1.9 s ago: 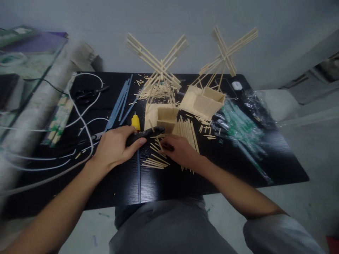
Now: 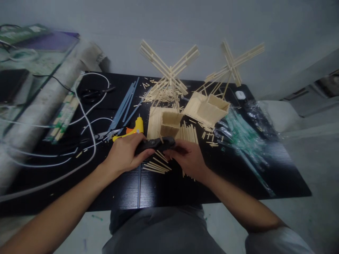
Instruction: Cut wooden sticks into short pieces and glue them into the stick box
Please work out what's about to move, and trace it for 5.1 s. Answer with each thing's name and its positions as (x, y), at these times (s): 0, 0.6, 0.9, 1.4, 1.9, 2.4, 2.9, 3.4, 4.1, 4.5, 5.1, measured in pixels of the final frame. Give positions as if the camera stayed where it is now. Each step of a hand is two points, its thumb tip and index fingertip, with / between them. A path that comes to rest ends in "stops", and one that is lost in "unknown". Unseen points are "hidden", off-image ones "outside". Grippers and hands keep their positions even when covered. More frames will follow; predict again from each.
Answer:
black cutting pliers: (148, 145) (148, 150) (147, 145) (145, 146) (141, 131) (139, 131) (143, 135) (144, 137) (143, 135) (146, 139) (149, 140)
short wooden stick: (163, 144) (161, 148) (162, 143) (173, 139) (183, 135) (192, 131) hidden hidden hidden hidden hidden
long wooden stick: hidden hidden hidden hidden hidden hidden hidden (203, 161) (168, 141) (169, 146) hidden
left hand: (151, 148)/(145, 144) (152, 155)/(146, 152) (152, 149)/(143, 149) (152, 148)/(137, 150) (141, 131)/(134, 140) (140, 133)/(135, 142) (145, 137)/(138, 145) (146, 138)/(138, 145) (143, 138)/(142, 134) (148, 144)/(145, 139) (150, 145)/(148, 138)
right hand: (163, 151)/(165, 152) (165, 160)/(164, 161) (162, 158)/(166, 142) (164, 160)/(161, 145) (163, 151)/(157, 145) (195, 133)/(197, 133) (200, 144)/(201, 143) (200, 145)/(198, 140) (172, 154)/(170, 152) (169, 155)/(168, 152) (162, 141)/(163, 142)

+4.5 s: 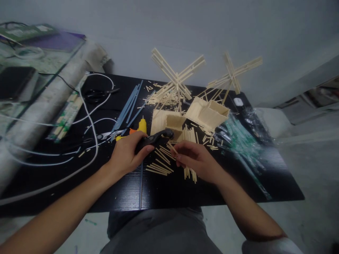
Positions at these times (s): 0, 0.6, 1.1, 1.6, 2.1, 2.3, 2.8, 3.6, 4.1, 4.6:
black cutting pliers: (150, 140) (153, 141) (154, 142) (155, 143) (155, 142) (155, 143) stops
left hand: (152, 145)/(148, 140) (155, 146)/(151, 139) (156, 146)/(152, 141) (158, 147)/(151, 147) (157, 146)/(151, 145) (157, 148)/(151, 145) (158, 150)/(154, 144) (158, 152)/(155, 145) (158, 151)/(149, 151) (156, 150)/(153, 147)
right hand: (173, 156)/(172, 154) (168, 142)/(168, 144) (169, 142)/(169, 146) (170, 143)/(169, 147) (168, 145)/(171, 145) (168, 145)/(171, 148) (170, 145)/(170, 152) stops

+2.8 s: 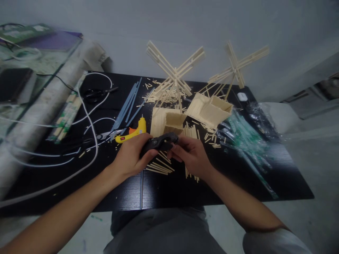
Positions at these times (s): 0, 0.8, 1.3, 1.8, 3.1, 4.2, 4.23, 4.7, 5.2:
black cutting pliers: (154, 143) (155, 145) (154, 144) (153, 144) (155, 136) (98, 115) (101, 116) (114, 121) (149, 134)
cut wooden stick piece: hidden hidden hidden hidden (169, 143) (171, 149) (172, 149) (169, 148) hidden
left hand: (158, 149)/(154, 143) (157, 152)/(155, 144) (158, 151)/(149, 150) (156, 150)/(153, 146) (151, 139)/(146, 152) (131, 122)/(128, 129) (132, 123)/(130, 131) (141, 125)/(137, 132) (154, 140)/(154, 136)
right hand: (169, 145)/(170, 151) (171, 145)/(169, 154) (170, 144)/(170, 154) (170, 143)/(168, 152) (170, 141)/(164, 142) (173, 149)/(171, 146) (174, 149)/(170, 146) (170, 144)/(166, 144) (154, 154)/(154, 151)

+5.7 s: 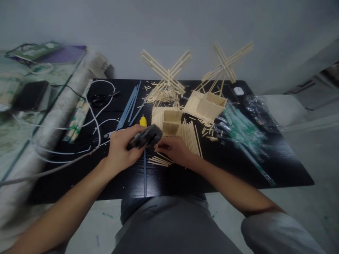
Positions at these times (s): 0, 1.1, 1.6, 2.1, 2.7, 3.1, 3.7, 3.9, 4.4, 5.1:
black cutting pliers: (142, 139) (134, 149) (142, 149) (142, 150) (138, 133) (149, 135) (150, 138) (150, 138) (149, 144) (149, 142)
long wooden stick: hidden (151, 138) (149, 137) (149, 137) (134, 108) (152, 114) (152, 115) (151, 115) (151, 118) (145, 119)
left hand: (147, 139)/(151, 134) (130, 154)/(127, 143) (137, 155)/(136, 143) (131, 153)/(133, 149) (138, 136)/(134, 133) (152, 136)/(145, 138) (152, 139)/(144, 141) (153, 141)/(145, 141) (153, 147)/(148, 146) (151, 147)/(151, 142)
right hand: (155, 150)/(155, 150) (155, 151)/(154, 137) (158, 148)/(155, 138) (158, 149)/(155, 139) (164, 145)/(166, 141) (170, 144)/(167, 142) (160, 145)/(162, 142) (161, 145)/(163, 145) (163, 154)/(166, 153) (164, 149)/(164, 154)

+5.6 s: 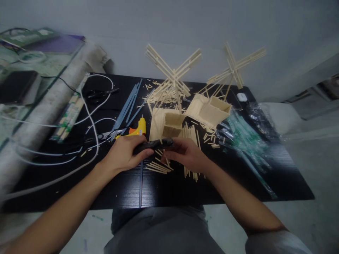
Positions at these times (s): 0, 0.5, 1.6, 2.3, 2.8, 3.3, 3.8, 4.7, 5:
black cutting pliers: (148, 145) (150, 148) (130, 128) (130, 129) (149, 142) (151, 144) (144, 137) (151, 144) (150, 146)
long wooden stick: (154, 122) hidden (151, 140) (142, 149) (169, 155) (170, 157) (168, 149) hidden hidden
left hand: (151, 149)/(144, 150) (156, 152)/(145, 152) (149, 137)/(145, 137) (143, 135)/(138, 142) (140, 143)/(141, 137) (142, 145)/(143, 138) (145, 141)/(143, 142) (151, 147)/(153, 140) (152, 148)/(153, 143)
right hand: (163, 155)/(163, 152) (163, 162)/(159, 143) (158, 169)/(147, 161) (162, 159)/(165, 140) (165, 152)/(169, 148) (165, 153)/(167, 151) (164, 149)/(164, 148) (154, 151)/(154, 150) (154, 153)/(154, 152)

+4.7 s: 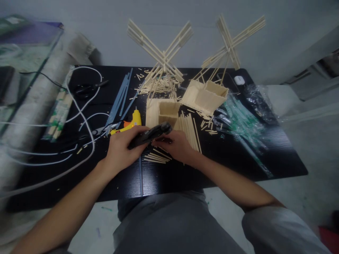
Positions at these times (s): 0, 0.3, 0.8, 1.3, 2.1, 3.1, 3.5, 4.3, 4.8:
black cutting pliers: (146, 136) (146, 137) (148, 140) (124, 133) (139, 147) (139, 146) (136, 133) (145, 127) (145, 132)
long wooden stick: hidden hidden hidden hidden hidden hidden (149, 127) (161, 125) (157, 126)
left hand: (147, 138)/(149, 132) (148, 140)/(149, 135) (147, 142)/(150, 135) (127, 140)/(127, 130) (133, 152)/(131, 140) (122, 150)/(128, 145) (132, 136)/(130, 130) (145, 133)/(140, 128) (146, 135)/(139, 135)
right hand: (151, 143)/(151, 142) (151, 144)/(151, 143) (152, 147)/(154, 146) (152, 148)/(152, 135) (154, 145)/(153, 135) (155, 146)/(154, 137) (157, 141)/(161, 132) (162, 139)/(159, 130) (160, 136)/(159, 134)

